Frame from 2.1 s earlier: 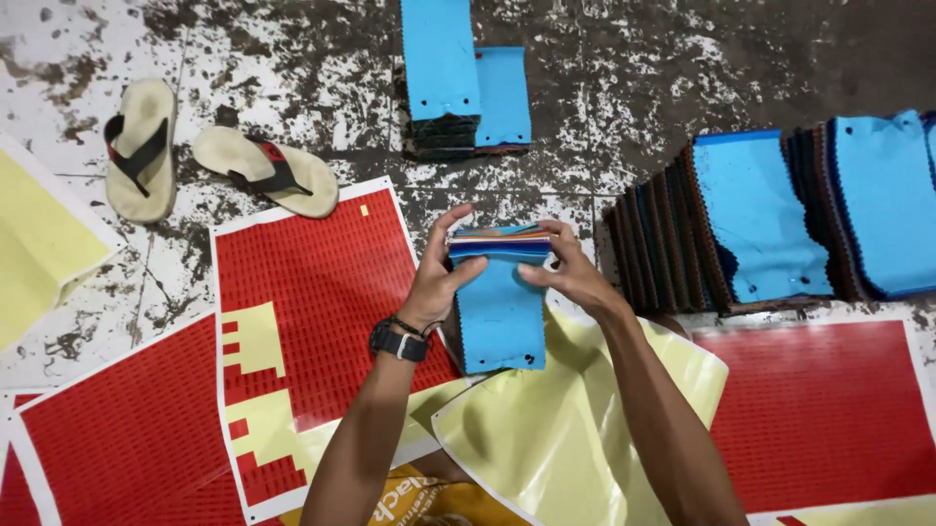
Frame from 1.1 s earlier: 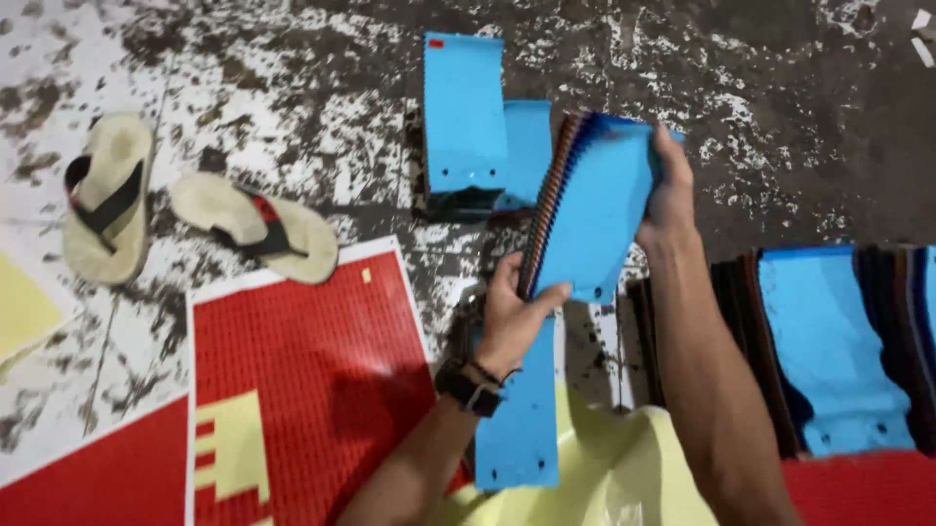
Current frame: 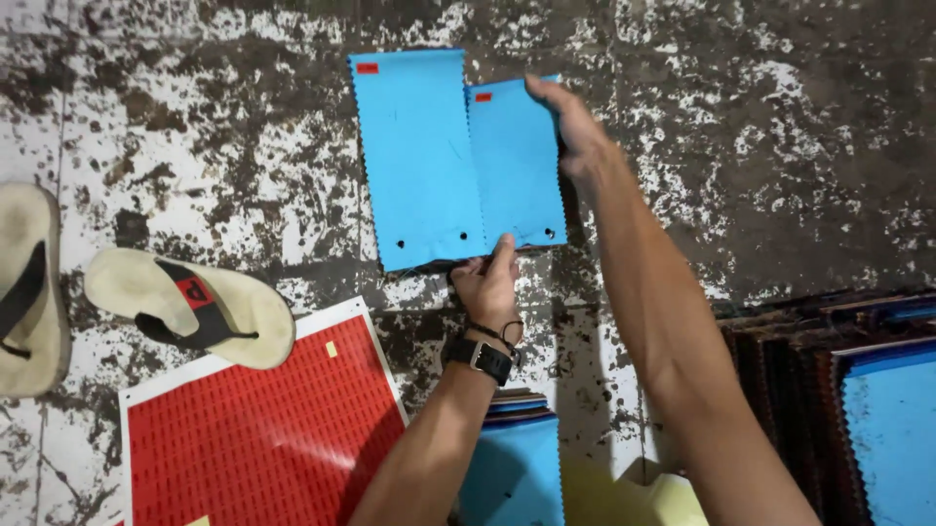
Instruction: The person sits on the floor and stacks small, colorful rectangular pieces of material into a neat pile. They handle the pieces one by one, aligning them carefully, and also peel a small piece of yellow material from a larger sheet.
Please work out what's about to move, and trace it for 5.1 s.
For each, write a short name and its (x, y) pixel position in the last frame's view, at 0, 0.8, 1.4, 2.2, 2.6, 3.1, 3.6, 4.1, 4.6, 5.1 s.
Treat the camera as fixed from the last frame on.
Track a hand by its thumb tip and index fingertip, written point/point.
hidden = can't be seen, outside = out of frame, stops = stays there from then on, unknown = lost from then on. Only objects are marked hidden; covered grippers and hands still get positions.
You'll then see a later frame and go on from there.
blue-topped fabric swatch bundle: (518, 165) (515, 174) (503, 179) (512, 183) stops
blue-topped fabric swatch bundle: (515, 475) (515, 475) (515, 475) (511, 489) (501, 494) (506, 517) outside stops
yellow backing sheet with red sticker strip: (636, 500) (636, 500) (636, 500) (636, 500) (636, 500) (636, 500) (636, 500) (636, 500) outside (546, 518)
left hand: (505, 239)/(484, 258) (505, 243)/(474, 268) (480, 272)/(468, 271) outside/(457, 459) (469, 466)/(465, 407) (468, 483)/(464, 425) (467, 502)/(472, 457) (465, 489)/(475, 443) outside outside
right hand: (524, 79)/(531, 84) (501, 98)/(503, 57) (514, 147)/(521, 108) (529, 522)/(557, 438) outside/(521, 471) (502, 493)/(500, 434) (596, 460)/(605, 423) (539, 505)/(544, 457) outside outside

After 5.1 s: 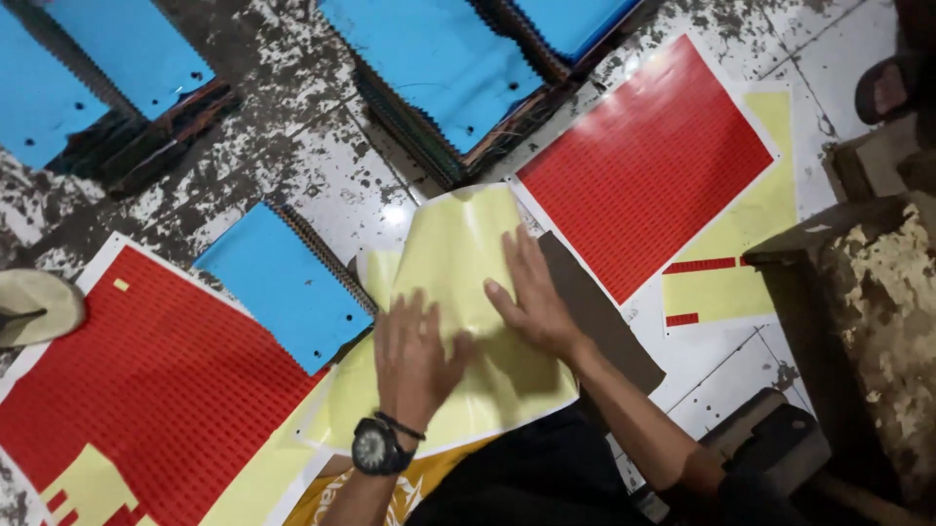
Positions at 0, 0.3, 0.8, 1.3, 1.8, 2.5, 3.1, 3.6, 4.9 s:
yellow backing sheet with red sticker strip: (453, 321) (437, 310) (428, 317) (429, 313) (429, 314) (428, 315) (429, 314) (432, 317) (444, 312)
left hand: (458, 333)/(436, 301) (535, 365)/(539, 321) (515, 383)/(478, 327) (533, 340)/(542, 302) (552, 358)/(554, 336) (565, 353)/(560, 348) (540, 360)/(556, 329) (546, 351)/(535, 315) (544, 365)/(559, 321)
right hand: (482, 286)/(502, 237) (538, 256)/(527, 230) (541, 366)/(547, 332) (572, 341)/(573, 327) (544, 356)/(551, 338) (553, 374)/(559, 350) (546, 357)/(560, 352) (546, 360)/(559, 341) (548, 367)/(554, 361)

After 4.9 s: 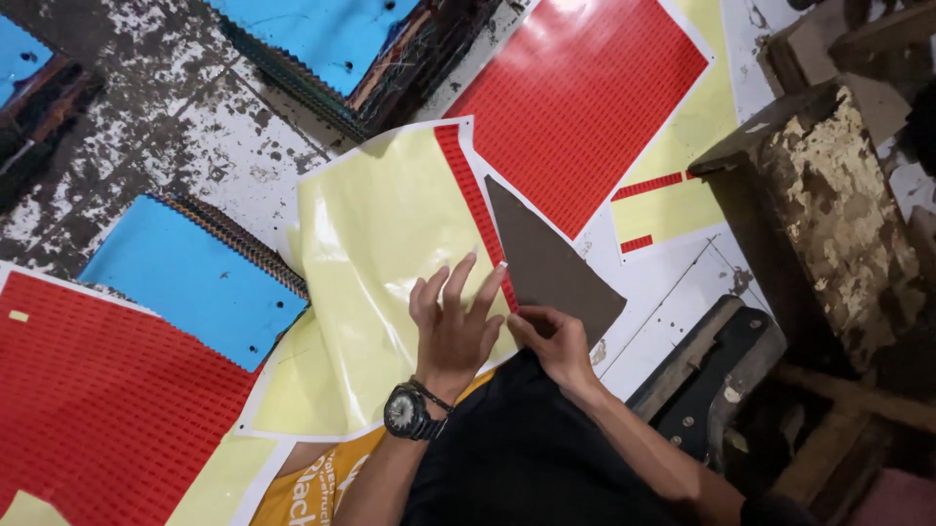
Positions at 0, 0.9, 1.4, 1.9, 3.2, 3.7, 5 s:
yellow backing sheet with red sticker strip: (388, 281) (388, 278) (386, 276) (395, 303) stops
small red sticker: hidden (491, 279) (482, 275) (473, 271) (449, 237) (170, 316) hidden
small red sticker: hidden (466, 243) (483, 249) (448, 243) (427, 219) (138, 295) hidden
small red sticker: hidden hidden hidden hidden (475, 320) (203, 401) hidden
left hand: (498, 316)/(502, 268) (513, 310)/(488, 267) (493, 290)/(507, 272) (469, 285)/(447, 257) (448, 259)/(417, 226) (114, 343)/(171, 310) (101, 337)/(70, 312)
right hand: (505, 317)/(512, 310) (502, 335)/(509, 315) (505, 305)/(516, 301) (483, 344)/(489, 333) (489, 315)/(495, 308) (240, 278)/(230, 263) (126, 283)/(126, 280)

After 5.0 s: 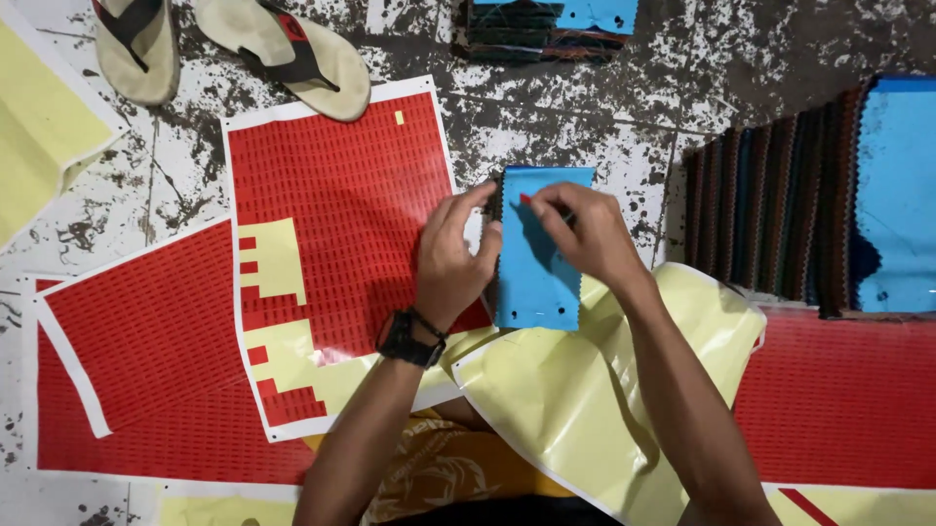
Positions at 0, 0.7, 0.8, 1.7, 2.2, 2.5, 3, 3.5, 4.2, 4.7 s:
small red sticker: hidden hidden hidden (501, 183) (524, 179) (523, 175) hidden hidden hidden hidden
small red sticker: hidden hidden hidden hidden hidden hidden hidden (501, 186) (519, 199) (524, 174)
small red sticker: hidden hidden hidden (471, 225) hidden hidden hidden (475, 223) (494, 227) hidden
left hand: (495, 222)/(496, 187) (498, 201)/(517, 181) (497, 200)/(515, 180) (472, 189)/(488, 156) (484, 191)/(501, 159) (481, 197)/(507, 184) (495, 192)/(521, 177) (466, 193)/(486, 158) (493, 192)/(522, 162) (483, 199)/(506, 187)
right hand: (535, 205)/(531, 199) (529, 189)/(528, 187) (531, 191)/(528, 189) (536, 223)/(539, 211) (536, 192)/(532, 188) (535, 182)/(532, 179) (538, 176)/(540, 148) (539, 202)/(543, 204) (530, 206)/(526, 202) (537, 179)/(532, 180)

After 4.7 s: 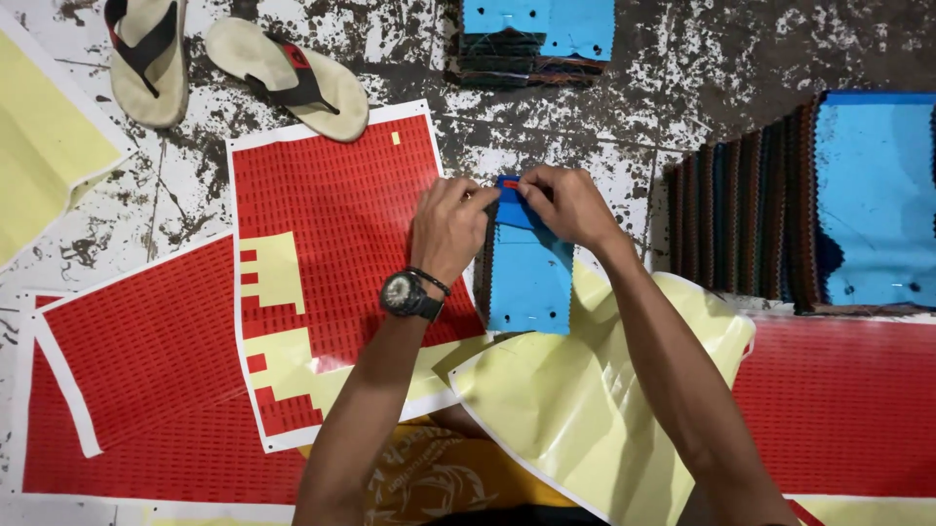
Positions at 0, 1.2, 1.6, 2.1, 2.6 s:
small red sticker: hidden (504, 207) (505, 207) (516, 197) (509, 186)
left hand: (472, 208)/(494, 197) (484, 183)/(494, 158) (488, 187)/(498, 163) (482, 191)/(507, 186) (478, 208)/(493, 200)
right hand: (523, 189)/(518, 190) (519, 215)/(515, 208) (519, 221)/(514, 215) (531, 205)/(525, 205) (524, 191)/(521, 192)

